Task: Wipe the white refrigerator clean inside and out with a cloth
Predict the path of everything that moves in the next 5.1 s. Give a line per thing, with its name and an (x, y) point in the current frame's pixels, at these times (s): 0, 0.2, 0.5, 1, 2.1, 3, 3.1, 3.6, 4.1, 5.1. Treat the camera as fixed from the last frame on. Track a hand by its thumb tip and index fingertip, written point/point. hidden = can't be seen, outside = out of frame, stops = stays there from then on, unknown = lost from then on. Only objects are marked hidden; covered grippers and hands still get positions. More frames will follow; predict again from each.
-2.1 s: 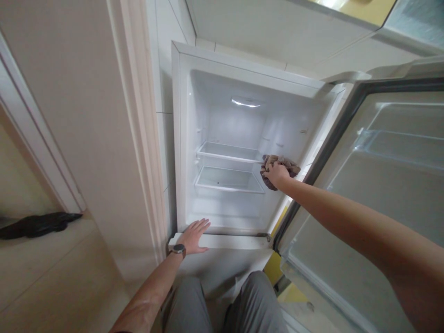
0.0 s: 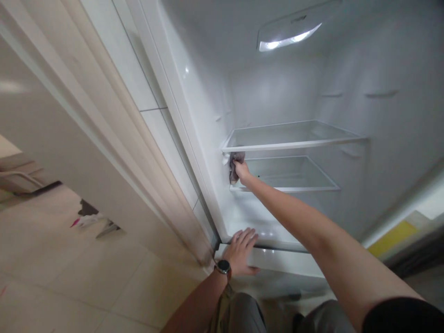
brown patterned cleaning cloth: hidden (236, 171) (259, 170) (254, 176) (253, 164) (298, 160) (299, 160) (306, 169) (268, 173) (310, 173)

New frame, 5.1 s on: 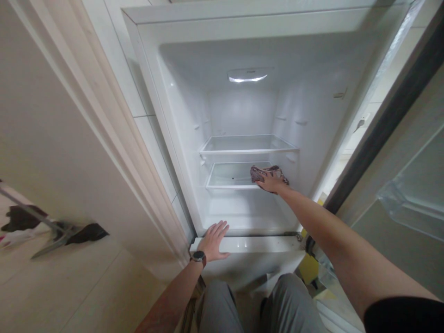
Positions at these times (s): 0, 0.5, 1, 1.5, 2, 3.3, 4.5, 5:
brown patterned cleaning cloth: (268, 175) (265, 168) (263, 165) (261, 171) (255, 167) (267, 173) stops
right hand: (256, 181)/(259, 173) (251, 172)/(255, 166) (249, 168)/(254, 163) (250, 178)/(253, 172) (244, 173)/(247, 167) (254, 179)/(257, 173) (254, 185)/(258, 175) (264, 186)/(256, 177)

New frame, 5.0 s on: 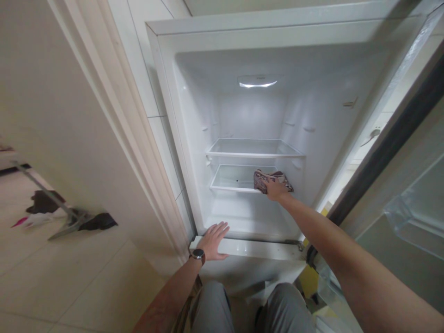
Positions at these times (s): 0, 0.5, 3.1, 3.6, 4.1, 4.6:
brown patterned cleaning cloth: (272, 180) (272, 180) (229, 166) (267, 167) (251, 174) (245, 175)
right hand: (267, 192)/(260, 181) (268, 191)/(261, 179) (217, 168)/(219, 162) (258, 169)/(261, 164) (242, 181)/(244, 174) (236, 184)/(238, 176)

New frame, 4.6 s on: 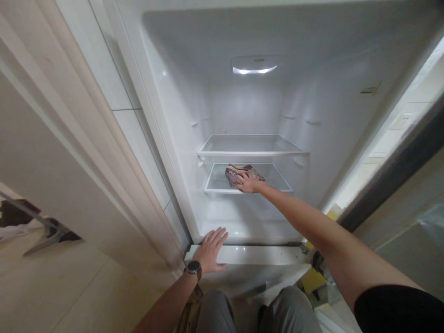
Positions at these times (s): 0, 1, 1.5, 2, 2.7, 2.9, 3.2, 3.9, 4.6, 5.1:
brown patterned cleaning cloth: (243, 175) (218, 197) (245, 208) (254, 194) (264, 178) (237, 176) (226, 174) (226, 175) (264, 178) (229, 187)
right hand: (233, 185)/(234, 176) (216, 214)/(210, 205) (232, 221)/(233, 208) unknown

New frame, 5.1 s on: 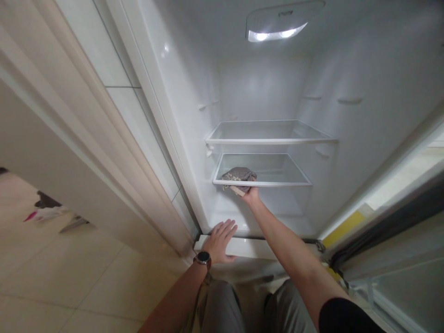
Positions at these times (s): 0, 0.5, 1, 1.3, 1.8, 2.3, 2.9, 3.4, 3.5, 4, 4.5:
brown patterned cleaning cloth: (239, 179) (282, 184) (265, 192) (255, 197) stops
right hand: (249, 176)/(241, 173) (293, 186)/(287, 179) unknown

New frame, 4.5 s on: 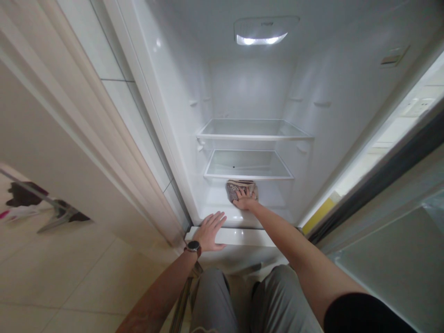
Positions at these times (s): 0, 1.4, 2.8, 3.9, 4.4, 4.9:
brown patterned cleaning cloth: (241, 191) (242, 191) (242, 191) hidden (242, 191) (227, 203)

